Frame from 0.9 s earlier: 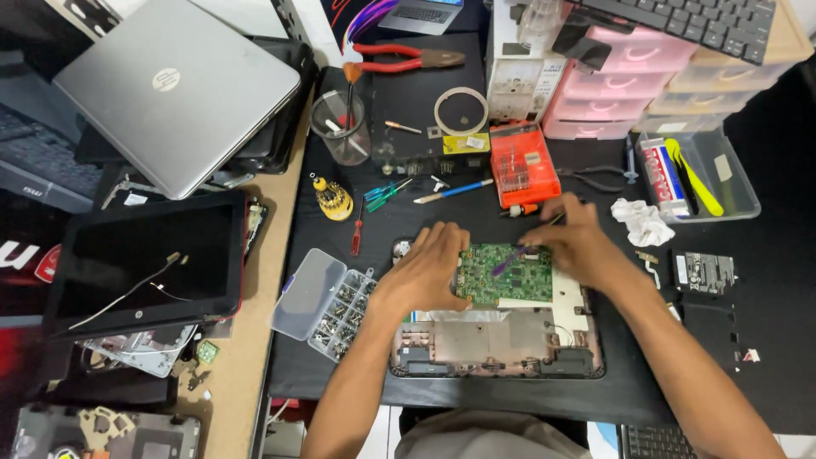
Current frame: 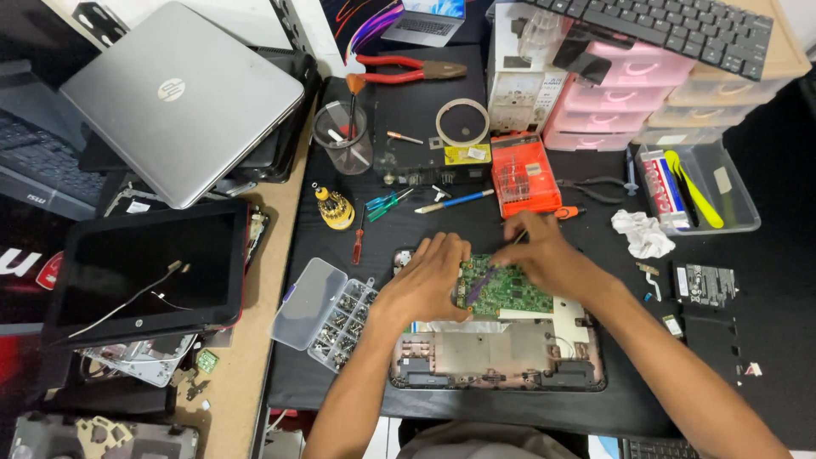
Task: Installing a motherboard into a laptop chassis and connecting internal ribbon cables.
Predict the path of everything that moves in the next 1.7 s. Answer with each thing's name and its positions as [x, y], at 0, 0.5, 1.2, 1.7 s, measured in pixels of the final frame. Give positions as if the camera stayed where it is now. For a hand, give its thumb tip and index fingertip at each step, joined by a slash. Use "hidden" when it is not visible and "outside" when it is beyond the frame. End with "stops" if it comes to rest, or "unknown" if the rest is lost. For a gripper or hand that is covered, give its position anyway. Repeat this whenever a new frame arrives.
small purple brush: [493, 268] [494, 246] [494, 241] [489, 255]
right hand: [513, 258]/[502, 269] [515, 236]/[502, 245] [515, 236]/[501, 242] [513, 249]/[497, 253]

